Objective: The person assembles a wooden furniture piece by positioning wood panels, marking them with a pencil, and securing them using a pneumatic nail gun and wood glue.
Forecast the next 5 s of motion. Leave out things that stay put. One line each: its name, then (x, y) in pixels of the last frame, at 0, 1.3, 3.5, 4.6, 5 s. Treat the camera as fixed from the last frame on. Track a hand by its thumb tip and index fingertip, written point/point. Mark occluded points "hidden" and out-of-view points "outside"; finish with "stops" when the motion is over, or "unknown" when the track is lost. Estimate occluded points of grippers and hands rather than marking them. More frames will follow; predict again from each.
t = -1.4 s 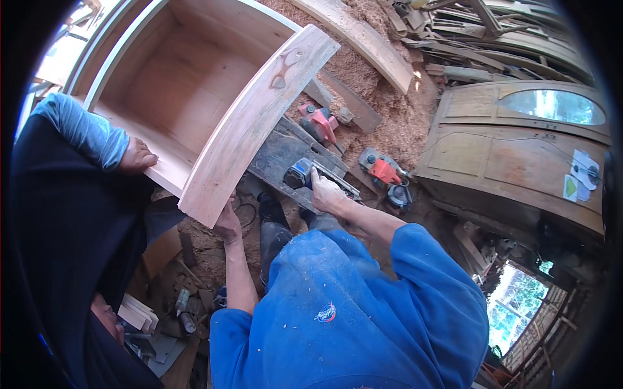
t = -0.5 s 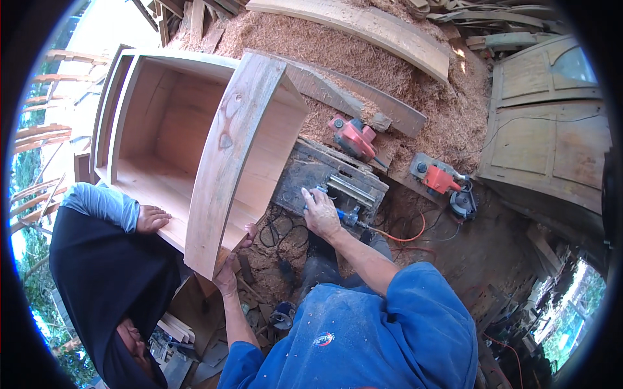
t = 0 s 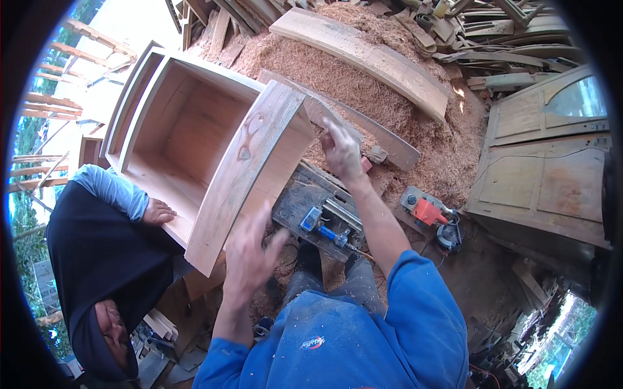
blue and gray pneumatic nail gun: (328, 225) (328, 220) (322, 215) (349, 194) (384, 87)
left hand: (287, 235)/(266, 205) (295, 113)/(254, 90) (274, 115)/(240, 98) (290, 119)/(255, 101) (303, 114)/(268, 97)
right hand: (323, 138)/(325, 121) (321, 215)/(317, 207) (316, 241)/(308, 223) (346, 218)/(347, 202) (395, 115)/(396, 108)

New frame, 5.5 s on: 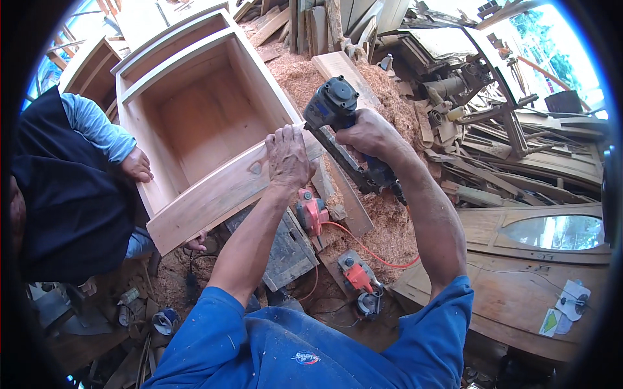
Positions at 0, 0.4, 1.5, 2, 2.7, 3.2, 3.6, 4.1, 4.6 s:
blue and gray pneumatic nail gun: (348, 131) (343, 129) (347, 136) (355, 151) (351, 139) (352, 143) (342, 139) (324, 139) (322, 141)
left hand: (314, 162)/(297, 131) (315, 162)/(298, 130) (314, 160)/(298, 133) (314, 162)/(297, 132) (318, 167)/(296, 127) (320, 163)/(295, 124) (249, 151)/(245, 165) (257, 156)/(247, 173) (257, 156)/(248, 171)
right hand: (343, 138)/(350, 141) (338, 138)/(346, 141) (344, 145)/(353, 149) (352, 162)/(358, 163) (347, 150)/(350, 151) (347, 152)/(351, 153) (335, 146)/(342, 150) (318, 146)/(323, 152) (316, 149)/(319, 152)

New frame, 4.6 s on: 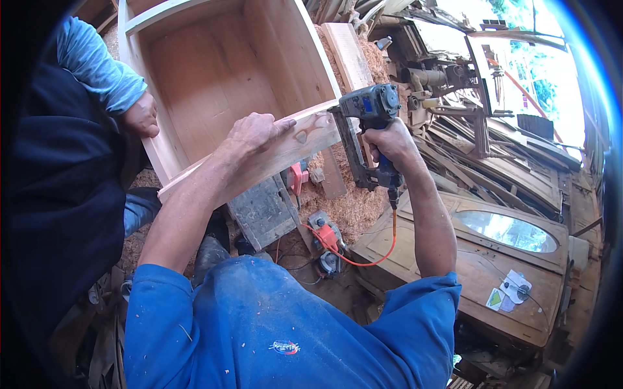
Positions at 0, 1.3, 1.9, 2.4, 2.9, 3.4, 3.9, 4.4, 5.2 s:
blue and gray pneumatic nail gun: (374, 129) (339, 143) (333, 145) (295, 164) (309, 159) (305, 151) (302, 219) (260, 209) (268, 219)
left hand: (290, 121)/(268, 133) (261, 144)/(240, 148) (249, 152)/(225, 148) (221, 174)/(212, 163) (219, 176)/(212, 162) (215, 176)/(208, 164) (227, 164)/(223, 128) (236, 163)/(230, 119) (261, 218)/(268, 187)
right hand: (367, 134)/(367, 137) (333, 152)/(336, 152) (324, 156)/(327, 157) (288, 178)/(293, 180) (302, 169)/(306, 172) (300, 167)/(305, 167) (299, 241)/(310, 211) (250, 218)/(260, 202) (275, 242)/(275, 231)

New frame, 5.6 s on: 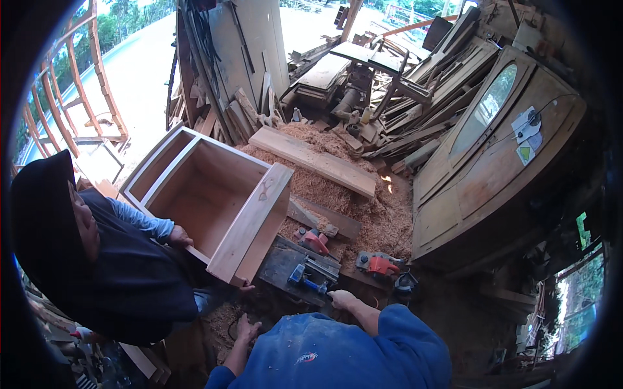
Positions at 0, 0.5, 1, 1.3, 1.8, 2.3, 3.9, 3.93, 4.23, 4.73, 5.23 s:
left hand: (265, 323)/(252, 312) (250, 305)/(233, 295) (241, 279)/(206, 269) (240, 280)/(206, 271) (224, 273)/(202, 263) (231, 264)/(204, 260) (234, 256)/(210, 254) (234, 256)/(210, 254) (230, 258)/(211, 254) (230, 264)/(222, 260) (234, 261)/(214, 252)
right hand: (334, 303)/(329, 296) (295, 312)/(288, 303) (282, 304)/(275, 295) (266, 291)/(262, 277) (246, 291)/(246, 280) (239, 282)/(237, 279) (240, 276)/(242, 268) (241, 277)/(243, 270) (249, 283)/(254, 276) (246, 281)/(248, 278) (248, 283)/(248, 279)

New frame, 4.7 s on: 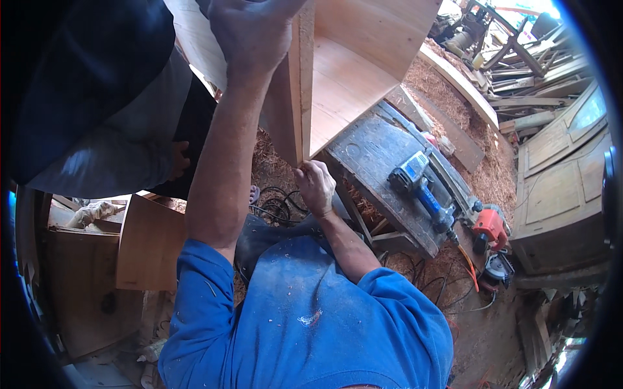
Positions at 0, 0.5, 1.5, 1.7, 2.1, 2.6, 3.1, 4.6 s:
short flat wooden plank: (295, 88) (304, 94) (299, 90) (298, 89) (298, 96) (298, 99) (300, 99) (270, 76)
left hand: outside outside outside outside outside outside outside (290, 121)/(287, 116)
right hand: (299, 170)/(306, 162) (301, 174)/(305, 163) (296, 167)/(318, 139) (297, 158)/(312, 134) (300, 157)/(311, 135) (303, 157)/(312, 137) (304, 157)/(312, 137) (289, 157)/(298, 136)

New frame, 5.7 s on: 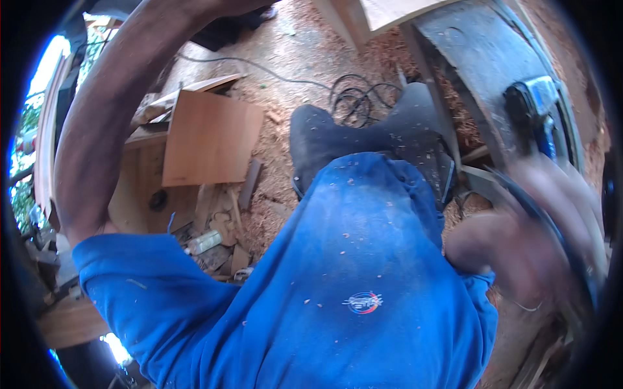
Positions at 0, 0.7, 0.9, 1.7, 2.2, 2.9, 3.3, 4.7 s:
short flat wooden plank: (341, 19) outside outside outside outside outside outside outside
dark pencil: (540, 222) (384, 41) (374, 41) (374, 50) (378, 43) (401, 104) (351, 39) (440, 77)
left hand: outside outside outside outside outside outside outside (378, 48)/(354, 7)
right hand: (512, 185)/(516, 141) (365, 22)/(356, 17) (352, 24)/(340, 20) (371, 41)/(357, 41) (361, 27)/(349, 27) (372, 91)/(367, 72) (323, 37)/(344, 18) (400, 85)/(440, 54)

